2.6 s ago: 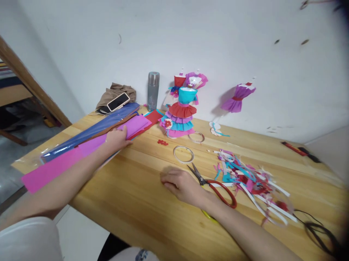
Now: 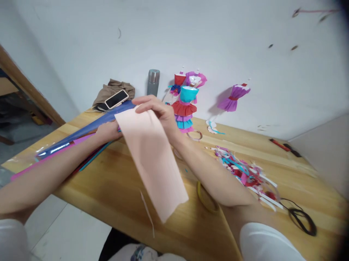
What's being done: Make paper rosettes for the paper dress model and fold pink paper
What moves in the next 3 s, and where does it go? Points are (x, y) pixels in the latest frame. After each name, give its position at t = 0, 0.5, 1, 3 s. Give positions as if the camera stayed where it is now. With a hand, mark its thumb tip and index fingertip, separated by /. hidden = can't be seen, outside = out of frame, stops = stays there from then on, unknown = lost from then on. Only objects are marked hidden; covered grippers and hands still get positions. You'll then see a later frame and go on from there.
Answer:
pale pink crepe paper sheet: (153, 159) (154, 152) (155, 148) (130, 177)

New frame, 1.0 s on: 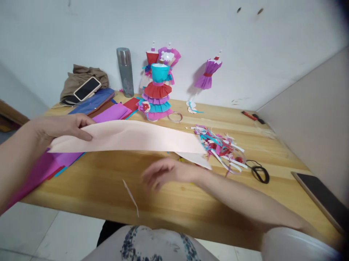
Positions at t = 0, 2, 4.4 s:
pale pink crepe paper sheet: (134, 137) (111, 170) (142, 166)
yellow and red handled scissors: (183, 158) (183, 158) (225, 151)
left hand: (94, 139)/(98, 139) (131, 158)/(133, 154) (168, 147)/(163, 148)
right hand: (154, 190)/(141, 188) (189, 155)/(184, 152) (206, 150)/(208, 139)

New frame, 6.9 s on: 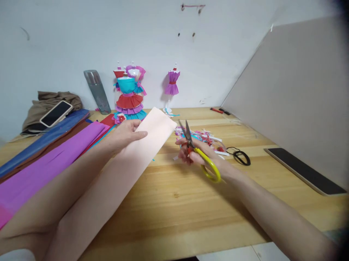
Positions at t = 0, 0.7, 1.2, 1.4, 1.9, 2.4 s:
pale pink crepe paper sheet: (117, 181) (124, 187) (122, 200) (125, 204) (126, 211) (126, 211)
yellow and red handled scissors: (199, 154) (197, 146) (187, 151) (182, 154) (181, 158) (179, 160)
left hand: (152, 137)/(148, 132) (161, 141)/(155, 146) unknown
right hand: (186, 154)/(177, 146) (181, 147)/(185, 140) (183, 153)/(179, 140) (181, 160)/(177, 143) (180, 161)/(183, 154) (174, 159)/(172, 169)

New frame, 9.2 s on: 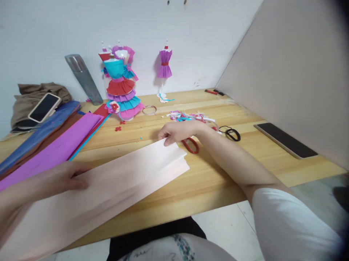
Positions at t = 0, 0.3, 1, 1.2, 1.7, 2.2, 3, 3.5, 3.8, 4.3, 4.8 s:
pale pink crepe paper sheet: (101, 192) (106, 193) (99, 190) (91, 184) (67, 146) (83, 161) (86, 161) (91, 159) (93, 157) (88, 157) (83, 156)
right hand: (167, 144)/(165, 146) (166, 154)/(164, 154) (160, 172)/(153, 165) (157, 184)/(151, 169) (155, 159)/(149, 153) (166, 154)/(159, 152) (154, 129)/(154, 127) (156, 137)/(147, 124) (154, 133)/(150, 124) (155, 130)/(152, 118) (155, 133)/(154, 115)

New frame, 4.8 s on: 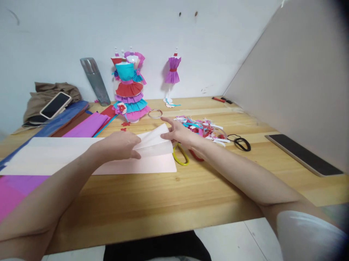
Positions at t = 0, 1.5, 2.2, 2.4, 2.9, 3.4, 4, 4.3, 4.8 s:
left hand: (137, 155)/(134, 149) (124, 148)/(124, 144) (140, 134)/(130, 138) (134, 133)/(121, 131) (130, 143)/(132, 140) (123, 151)/(123, 154) (126, 175)/(125, 188) (130, 178)/(131, 187) (129, 180)/(132, 188)
right hand: (160, 136)/(160, 118) (159, 141)/(153, 129) (164, 138)/(153, 135) (155, 143)/(149, 124) (156, 148)/(154, 143) (158, 163)/(157, 156) (164, 159)/(154, 155) (164, 153)/(154, 144) (170, 149)/(156, 142)

